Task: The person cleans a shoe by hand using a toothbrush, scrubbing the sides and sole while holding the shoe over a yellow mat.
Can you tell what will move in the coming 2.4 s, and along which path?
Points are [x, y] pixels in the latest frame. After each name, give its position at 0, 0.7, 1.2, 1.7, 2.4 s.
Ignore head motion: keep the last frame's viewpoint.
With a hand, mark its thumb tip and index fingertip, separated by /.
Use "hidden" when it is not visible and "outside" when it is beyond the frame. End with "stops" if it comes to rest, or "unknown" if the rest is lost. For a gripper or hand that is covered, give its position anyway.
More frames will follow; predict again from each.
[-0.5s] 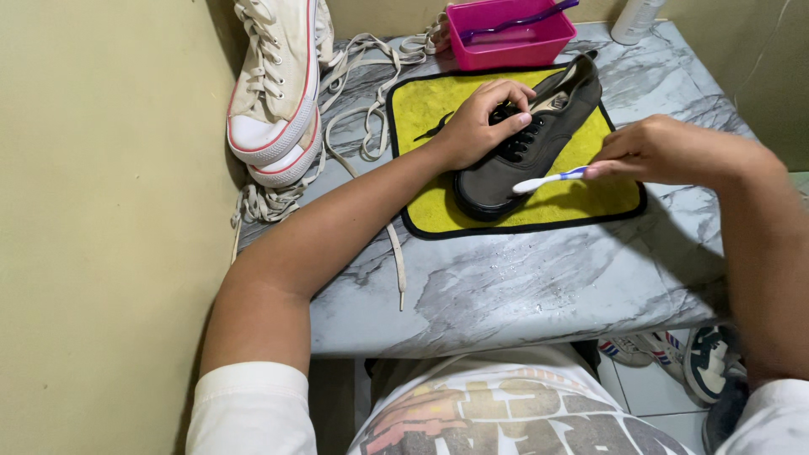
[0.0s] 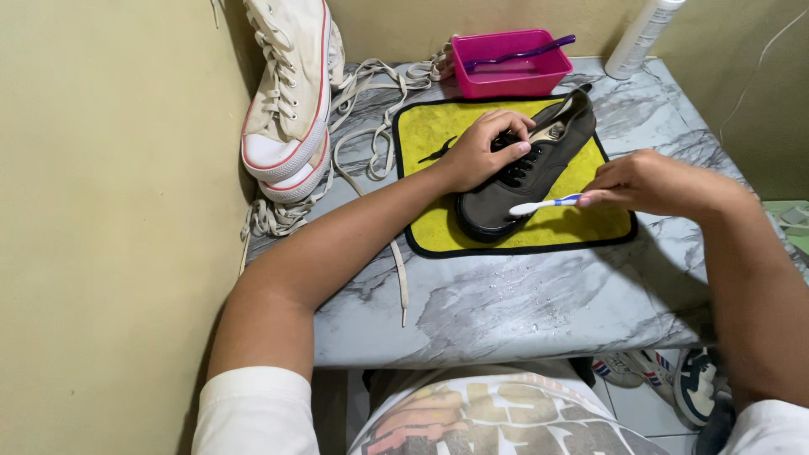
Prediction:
white and blue toothbrush: [564, 201] [547, 208] [539, 210] [536, 212] [588, 119]
right hand: [587, 212]/[582, 207] [567, 218]/[565, 215] [561, 218]/[564, 220] [562, 222]/[561, 220] [619, 133]/[644, 162]

